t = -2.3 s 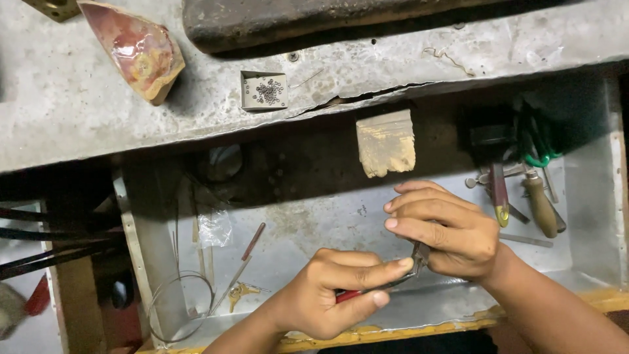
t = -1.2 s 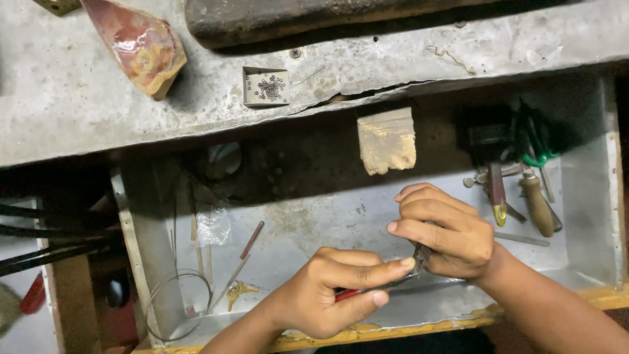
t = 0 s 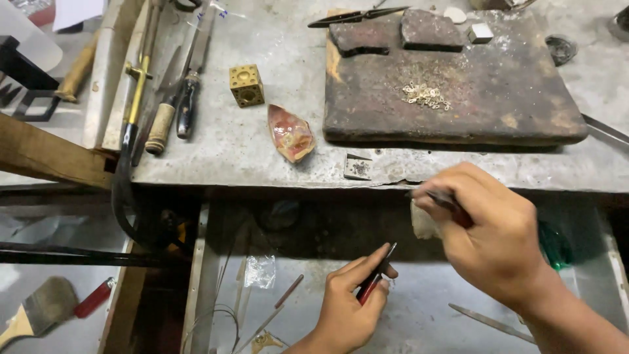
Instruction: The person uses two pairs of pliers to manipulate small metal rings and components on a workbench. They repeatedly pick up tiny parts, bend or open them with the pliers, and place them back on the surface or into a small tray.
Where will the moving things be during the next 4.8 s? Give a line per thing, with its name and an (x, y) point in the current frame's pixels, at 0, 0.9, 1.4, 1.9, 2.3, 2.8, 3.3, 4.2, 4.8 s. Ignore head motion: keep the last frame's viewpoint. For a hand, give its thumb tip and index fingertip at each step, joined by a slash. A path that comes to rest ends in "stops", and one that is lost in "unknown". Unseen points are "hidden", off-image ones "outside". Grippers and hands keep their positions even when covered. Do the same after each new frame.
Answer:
red-handled pliers: (374, 278) (349, 253) (354, 255) (378, 276) (412, 282) (412, 281) (414, 277) (402, 298) (405, 297)
red-handled pointed pliers: (447, 203) (424, 278) (392, 278) (449, 271) (465, 273) (464, 268) (466, 267) (471, 274) (473, 276)
left hand: (382, 281)/(391, 246) (359, 256)/(355, 221) (363, 256)/(359, 225) (382, 273)/(390, 245) (392, 285)/(416, 269) (392, 282)/(417, 270) (397, 279)/(417, 267) (405, 303)/(423, 275) (412, 302)/(425, 276)
right hand: (425, 192)/(421, 202) (415, 285)/(408, 278) (402, 279)/(397, 269) (426, 264)/(426, 267) (438, 277)/(432, 277) (436, 274)/(431, 275) (436, 274)/(429, 275) (436, 280)/(435, 276) (443, 276)/(438, 276)

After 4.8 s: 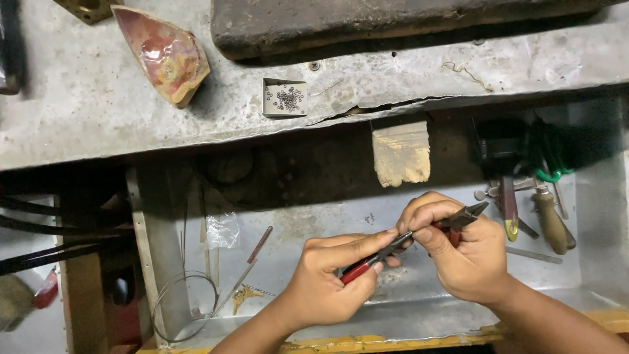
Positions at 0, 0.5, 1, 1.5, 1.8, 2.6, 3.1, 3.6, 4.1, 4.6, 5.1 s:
red-handled pliers: (371, 261) (370, 261) (368, 260) (370, 264) (371, 265) (371, 265) (374, 267) (370, 271) (385, 277) (376, 289) (374, 292)
red-handled pointed pliers: (455, 223) (453, 226) (454, 230) (457, 227) (455, 221) (456, 221) (415, 243) (417, 253) (420, 250) (426, 248) (429, 252)
left hand: (382, 262)/(394, 234) (377, 262)/(393, 235) (369, 257)/(390, 233) (369, 259)/(393, 237) (370, 259)/(393, 236) (374, 259)/(393, 236) (371, 261)/(387, 249) (374, 270)/(391, 260) (381, 275)/(398, 256) (389, 293)/(407, 254) (390, 304)/(411, 262)
right hand: (418, 227)/(413, 227) (418, 229)/(410, 228) (415, 229)/(410, 228) (415, 235)/(410, 232) (422, 233)/(412, 232) (421, 233)/(411, 231) (414, 219)/(393, 210) (434, 225)/(397, 220) (436, 220)/(398, 216) (425, 225)/(406, 212) (413, 235)/(403, 218)

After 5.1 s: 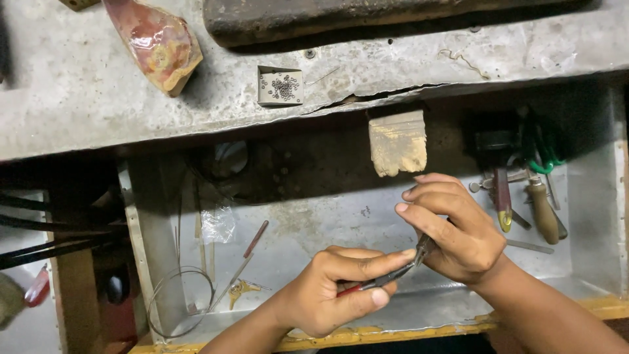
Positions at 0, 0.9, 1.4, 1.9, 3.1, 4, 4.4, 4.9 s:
red-handled pliers: (371, 283) (373, 306) (372, 297) (374, 284) (365, 265) (334, 235) (307, 207) (312, 205)
red-handled pointed pliers: (426, 243) (429, 271) (433, 261) (430, 242) (464, 240) (299, 77) (403, 258) (369, 226)
left hand: (388, 295)/(408, 252) (379, 326)/(413, 294) (389, 313)/(414, 282) (391, 289)/(412, 254) (381, 265)/(392, 225) (342, 241)/(357, 193) (319, 213)/(310, 165) (324, 209)/(315, 166)
right hand: (410, 226)/(400, 209) (418, 268)/(390, 251) (410, 246)/(397, 230) (421, 220)/(409, 206) (417, 240)/(417, 223) (311, 78)/(277, 62) (383, 255)/(376, 265) (379, 225)/(370, 215)

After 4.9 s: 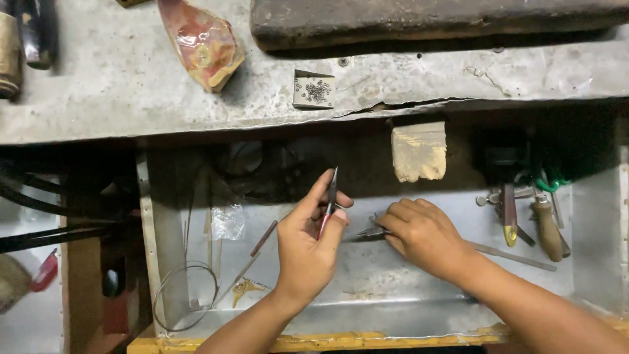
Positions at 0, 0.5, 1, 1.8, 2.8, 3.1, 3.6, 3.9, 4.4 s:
red-handled pliers: (328, 208) (349, 226) (399, 235) (378, 255) (334, 219) (317, 210) (329, 219) (399, 238) (400, 239)
red-handled pointed pliers: (377, 233) (417, 215) (457, 211) (459, 214) (426, 207) (382, 213) (379, 207) (460, 223) (463, 222)
left hand: (340, 213)/(333, 170) (354, 225)/(362, 188) (378, 239)/(402, 226) (372, 253)/(400, 225) (339, 219)/(340, 185) (326, 211)/(316, 173) (332, 217)/(336, 184) (371, 244)/(397, 232) (379, 242)/(400, 232)
right hand: (388, 233)/(379, 222) (393, 216)/(394, 218) (425, 226)/(417, 225) (417, 230)/(417, 224) (400, 210)/(398, 207) (383, 218)/(372, 205) (373, 213)/(372, 203) (427, 228)/(423, 225) (429, 229)/(422, 228)

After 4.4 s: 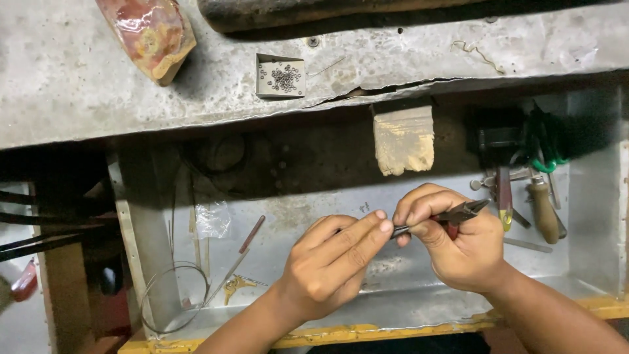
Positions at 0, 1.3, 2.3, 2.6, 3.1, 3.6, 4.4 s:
red-handled pliers: (388, 235) (367, 258) (381, 260) (369, 261) (376, 280) (376, 282) (366, 274)
red-handled pointed pliers: (455, 214) (455, 215) (417, 246) (417, 248) (423, 235) (428, 237) (461, 257)
left hand: (366, 239)/(387, 228) (363, 252)/(391, 227) (368, 259)/(387, 252) (360, 259)/(386, 256) (384, 280)/(402, 246) (388, 285)/(406, 245) (381, 269)/(397, 230)
right hand: (419, 223)/(412, 221) (413, 223)/(410, 221) (442, 217)/(401, 209) (447, 225)/(402, 211) (422, 210)/(400, 202) (413, 217)/(409, 202) (415, 247)/(408, 242)

